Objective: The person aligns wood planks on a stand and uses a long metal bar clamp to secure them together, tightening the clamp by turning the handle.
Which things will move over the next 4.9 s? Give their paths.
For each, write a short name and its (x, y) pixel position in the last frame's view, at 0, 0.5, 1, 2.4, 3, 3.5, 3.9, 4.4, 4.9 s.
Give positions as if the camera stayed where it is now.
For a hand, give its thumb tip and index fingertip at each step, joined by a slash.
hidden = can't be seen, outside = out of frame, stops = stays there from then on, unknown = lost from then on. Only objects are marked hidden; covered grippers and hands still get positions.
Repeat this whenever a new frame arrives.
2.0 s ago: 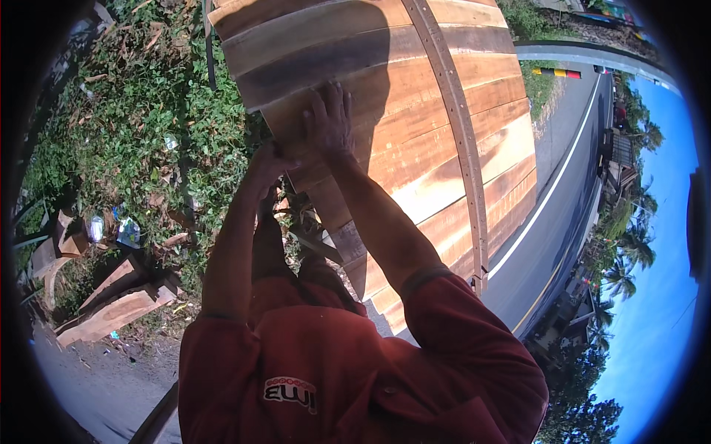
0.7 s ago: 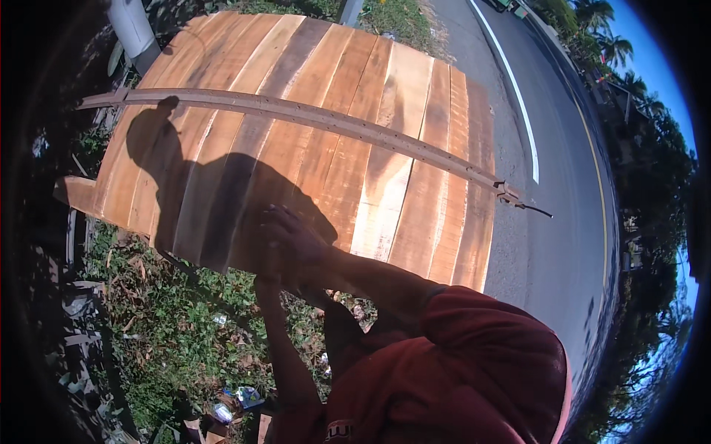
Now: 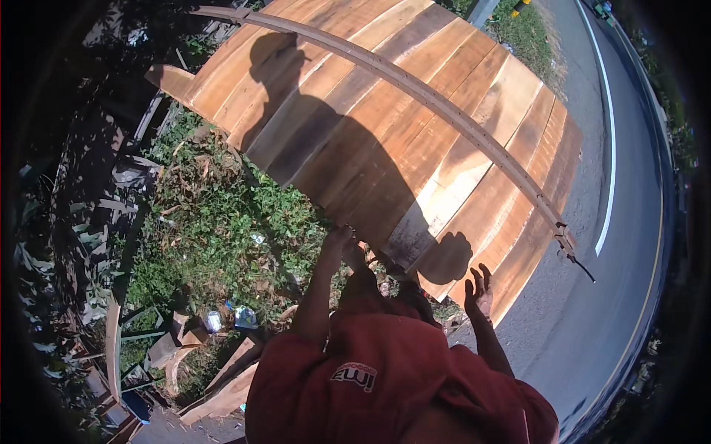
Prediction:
left hand: (347, 230)/(350, 231) (317, 241)/(316, 245) (256, 205)/(262, 208) (255, 169)/(263, 179) (262, 173)/(263, 180) (261, 166)/(268, 171) (230, 149)/(230, 151) (225, 143)/(222, 145) (231, 131)/(229, 138)
right hand: (469, 281)/(473, 270) (478, 285)/(485, 275) (452, 295)/(457, 285) (256, 101)/(260, 86) (259, 100)/(263, 88) (261, 99)/(264, 86) (251, 102)/(252, 87) (225, 106)/(219, 92) (227, 122)/(230, 113)

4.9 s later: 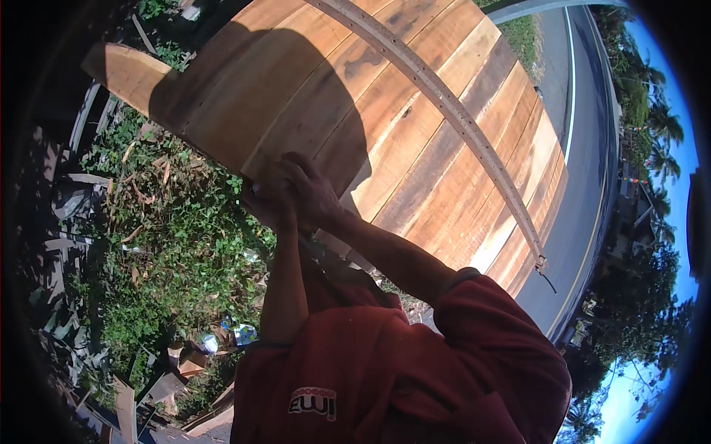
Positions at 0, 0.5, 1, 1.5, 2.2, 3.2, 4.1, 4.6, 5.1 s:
left hand: (261, 182)/(247, 183) (295, 189)/(293, 165) (262, 178)/(273, 154) (201, 160)/(207, 144) (295, 158)/(317, 152) (284, 143)/(294, 135) (276, 132)/(291, 111) (280, 126)/(294, 107) (278, 132)/(292, 113)
right hand: (281, 191)/(278, 172) (289, 278)/(283, 273) (279, 264)/(275, 253) (284, 229)/(293, 222) (354, 177)/(379, 167) (337, 153)/(343, 146) (333, 12)/outside (332, 38)/(335, 20) (327, 64)/(334, 51)

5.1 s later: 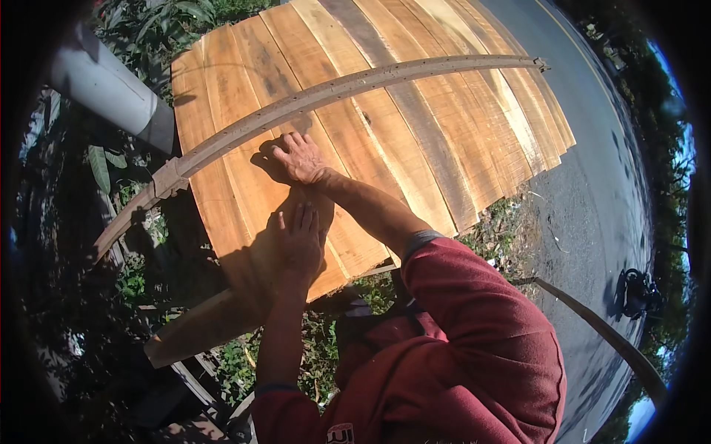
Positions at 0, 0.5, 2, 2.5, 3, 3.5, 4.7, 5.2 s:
left hand: (325, 229)/(314, 210) (306, 214)/(297, 200) (241, 224)/(205, 234) (227, 220)/(201, 223) (291, 170)/(284, 153) (290, 166)/(280, 154) (322, 128)/(303, 126) (311, 127)/(299, 120)
right hand: (285, 161)/(276, 150) (374, 212)/(371, 194) (304, 173)/(293, 152) (358, 207)/(350, 191) (477, 269)/(474, 259) (463, 248)/(460, 235) (478, 212)/(477, 198) (510, 305)/(516, 295)

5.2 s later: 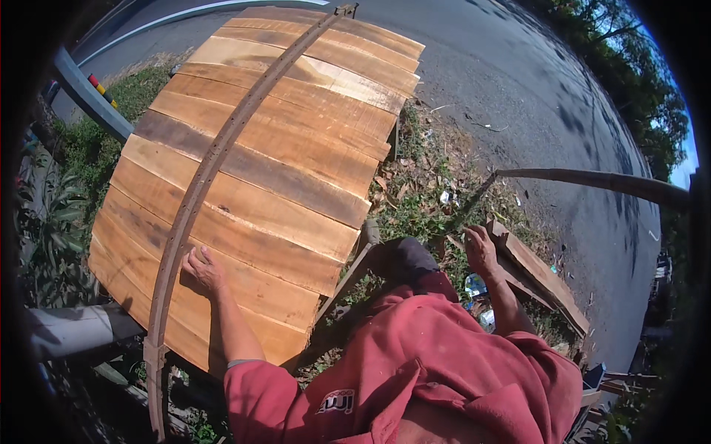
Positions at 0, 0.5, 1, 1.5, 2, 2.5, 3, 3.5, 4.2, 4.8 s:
metal crank handle of the bar clamp: (354, 10) (354, 10) (354, 10) (354, 10) (354, 10) (359, 16) (359, 14) outside outside outside
left hand: (203, 246)/(193, 247) (216, 237)/(206, 240) (392, 92)/(382, 87) (421, 38)/(411, 35) (382, 10)/(368, 2) (356, 18)/(340, 13) (358, 19)/(341, 17) (357, 18)/(342, 15) (352, 8)/(340, 16) (347, 6)/(343, 13)
right hand: (468, 242)/(466, 230) (482, 234)/(480, 227) (487, 155)/(483, 155) (492, 116)/(490, 118) (427, 51)/(424, 54) (349, 47)/(346, 48) (352, 37)/(354, 45) (381, 28)/(388, 33) (384, 22)/(376, 21) (384, 8)/(382, 6)

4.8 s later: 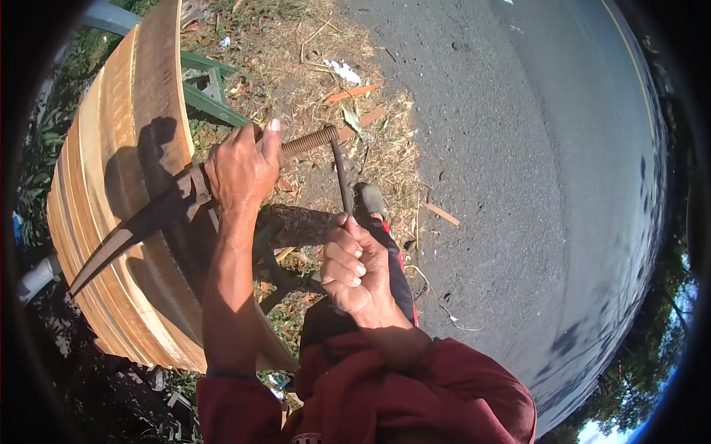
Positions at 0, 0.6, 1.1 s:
metal crank handle of the bar clamp: (342, 178) (253, 187) (306, 143)
left hand: (273, 125)/(253, 139) (293, 112)/(269, 137) (278, 110)/(268, 132)
right hand: (354, 222)/(347, 218) (331, 285)/(324, 266) (259, 46)/(287, 42)

